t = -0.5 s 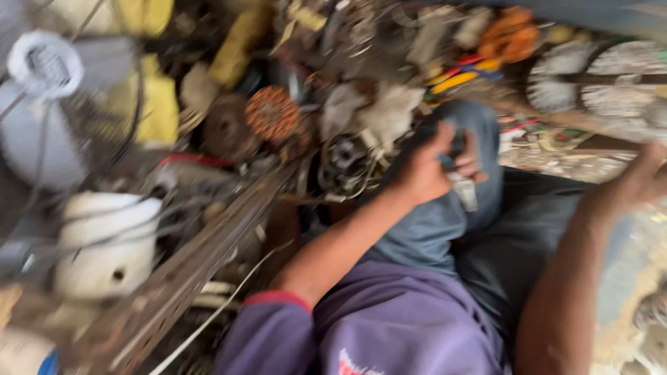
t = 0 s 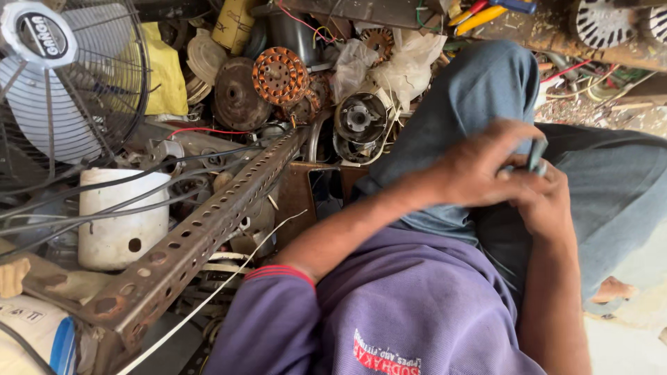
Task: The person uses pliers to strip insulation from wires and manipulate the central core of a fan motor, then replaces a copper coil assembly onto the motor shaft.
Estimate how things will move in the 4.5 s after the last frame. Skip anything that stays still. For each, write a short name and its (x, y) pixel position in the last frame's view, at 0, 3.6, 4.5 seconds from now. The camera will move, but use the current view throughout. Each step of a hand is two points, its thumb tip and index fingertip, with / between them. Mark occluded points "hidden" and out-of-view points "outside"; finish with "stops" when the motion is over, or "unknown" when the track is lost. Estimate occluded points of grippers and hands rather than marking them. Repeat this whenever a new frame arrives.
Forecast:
blue-handled pliers: (536, 158) (559, 128) (541, 139)
left hand: (528, 180)/(525, 135) (347, 65)/(335, 62) (328, 99)/(296, 79)
right hand: (505, 173)/(506, 163) (520, 138)/(532, 156) (511, 147)/(525, 166)

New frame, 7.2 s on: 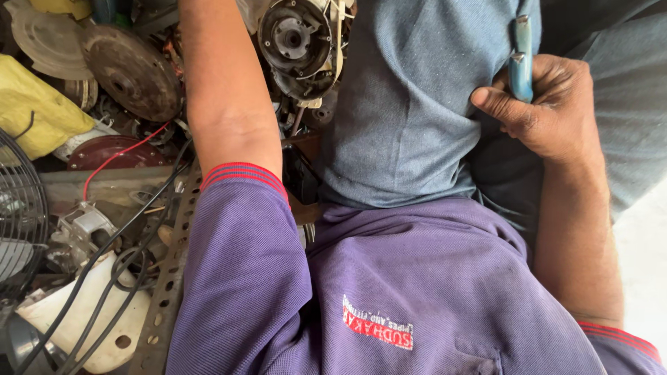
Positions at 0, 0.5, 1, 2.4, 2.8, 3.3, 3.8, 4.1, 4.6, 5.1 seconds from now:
blue-handled pliers: (521, 63) (535, 62) (543, 57) (539, 55) (538, 50) (387, 143) (424, 86) (445, 71) (456, 85) (448, 94)
copper-wound stator with pale core: hidden hidden hidden (205, 45) (242, 81) (259, 160) (368, 155) (403, 157) (352, 181) (397, 164)
copper-wound stator with dark core: hidden hidden hidden hidden (193, 76) (293, 122) (331, 108) (357, 113) (397, 120) (420, 142)
right hand: (476, 94)/(502, 108) (485, 91)/(511, 106) (493, 87)/(518, 105) (489, 86)/(512, 101) (490, 79)/(511, 95) (358, 179)/(361, 153) (421, 104)/(351, 108) (443, 79)/(378, 81) (462, 85)/(398, 115) (455, 100)/(391, 127)

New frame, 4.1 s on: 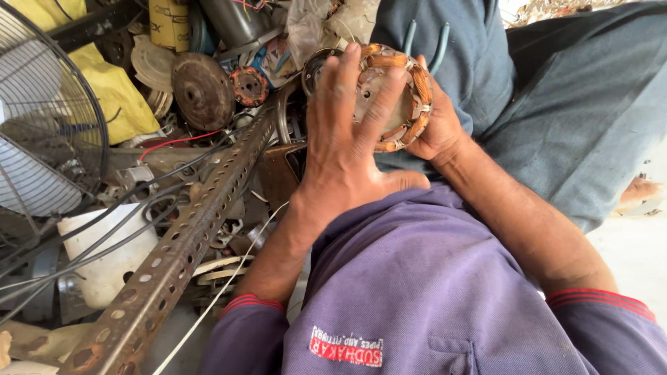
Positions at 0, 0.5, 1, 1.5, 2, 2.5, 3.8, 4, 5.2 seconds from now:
blue-handled pliers: (425, 54) (432, 60) (426, 66) (424, 83) (451, 62) (452, 65) (455, 49) (453, 41) (451, 39)
copper-wound stator with pale core: (388, 99) (348, 71) (385, 85) (352, 117) (253, 114) (230, 101) (279, 36) (278, 41) (285, 36)
copper-wound stator with dark core: (359, 73) (394, 83) (412, 104) (385, 97) (290, 96) (258, 79) (286, 59) (284, 62) hidden
left hand: (418, 159)/(372, 71) (379, 128)/(300, 41) (404, 129)/(359, 49) (337, 120)/(344, 84) (238, 114)/(302, 74) (230, 117)/(251, 71) (277, 30)/(273, 37) (277, 35)/(265, 41) (296, 47)/(260, 37)
right hand: (424, 59)/(378, 62) (436, 60)/(390, 82) (430, 67)/(385, 94) (406, 106)/(384, 93) (434, 57)/(412, 63) (440, 53)/(415, 60) (451, 43)/(419, 49) (450, 42)/(419, 48) (447, 38)/(417, 42)

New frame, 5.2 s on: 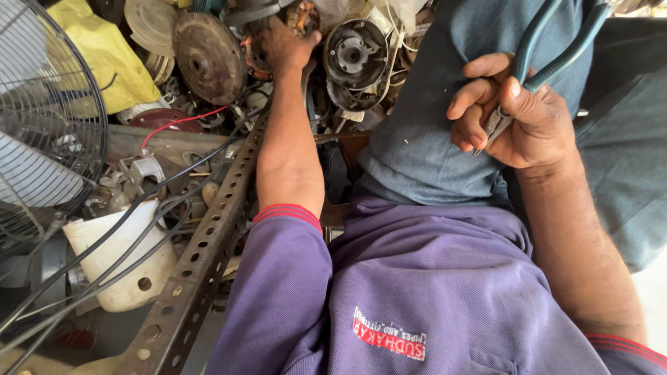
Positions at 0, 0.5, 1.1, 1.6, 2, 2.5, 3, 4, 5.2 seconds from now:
blue-handled pliers: (524, 83) (524, 78) (552, 105) (508, 137) (554, 117) (549, 95) (594, 91) (591, 101) outside
copper-wound stator with pale core: (302, 19) (296, 42) stops
left hand: (313, 32)/(273, 16) (383, 45)/(368, 20) (487, 85)/(509, 62) (500, 120)/(523, 89) (511, 117)/(531, 98) (518, 112)/(538, 84) (524, 126)/(538, 82) (515, 130)/(524, 92) outside
right hand: (521, 83)/(481, 79) (510, 78)/(476, 78) (555, 127)/(527, 134) (516, 156)/(497, 161) (632, 100)/(603, 100) (543, 118)/(541, 105) (588, 106)/(565, 105) (562, 140)/(551, 108) outside

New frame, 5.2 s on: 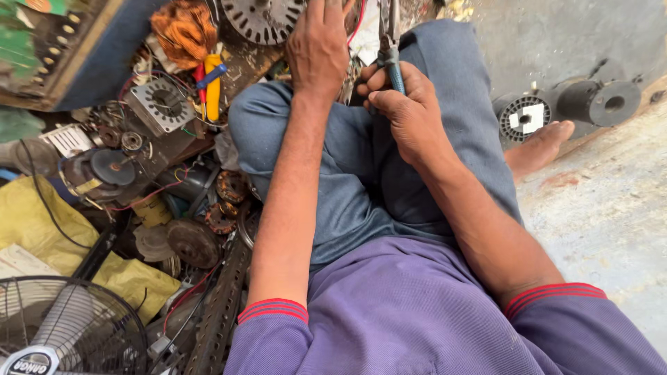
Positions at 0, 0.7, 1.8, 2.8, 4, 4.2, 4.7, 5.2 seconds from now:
blue-handled pliers: (391, 57) (372, 70) (346, 95) (346, 95) (341, 94) (342, 95) (340, 98) (351, 95)
left hand: (344, 13)/(338, 5) (320, 59)/(318, 51) (309, 72)/(303, 71) (310, 71)/(304, 71) (309, 69)/(298, 71) (310, 70)/(301, 71) (306, 72)/(280, 52) (318, 77)/(302, 55)
right hand: (376, 97)/(373, 83) (371, 112)/(360, 88) (366, 126)/(354, 118) (361, 124)/(350, 113) (360, 126)/(350, 115) (363, 128)/(354, 119) (345, 131)/(357, 124) (347, 107)/(363, 109)

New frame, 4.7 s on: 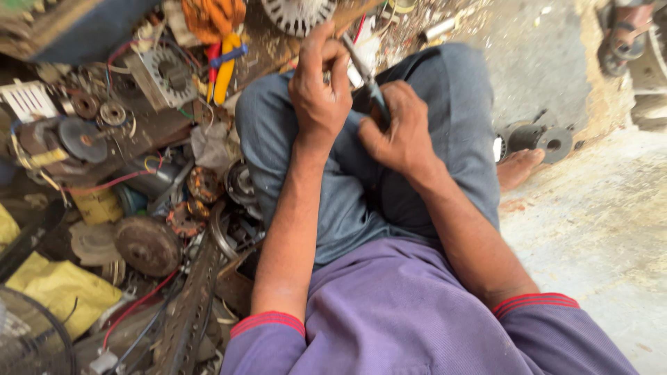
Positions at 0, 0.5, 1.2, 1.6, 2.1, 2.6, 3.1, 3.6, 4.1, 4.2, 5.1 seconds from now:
blue-handled pliers: (369, 83) (374, 85) (370, 77) (367, 85) (372, 94) (384, 78) (382, 75) (383, 79) (378, 75) (382, 74) (379, 79)
left hand: (341, 52)/(327, 23) (350, 60)/(347, 31) (348, 55)/(341, 31) (348, 54)/(344, 33) (324, 27)/(316, 7) (226, 20)/outside outside outside outside outside outside
right hand: (368, 118)/(381, 112) (370, 95)/(381, 102) (375, 100)/(379, 115) (370, 110)/(365, 113) (375, 110)/(364, 111) (386, 95)/(372, 102) (385, 99)/(374, 102) (383, 99)/(372, 104) stops

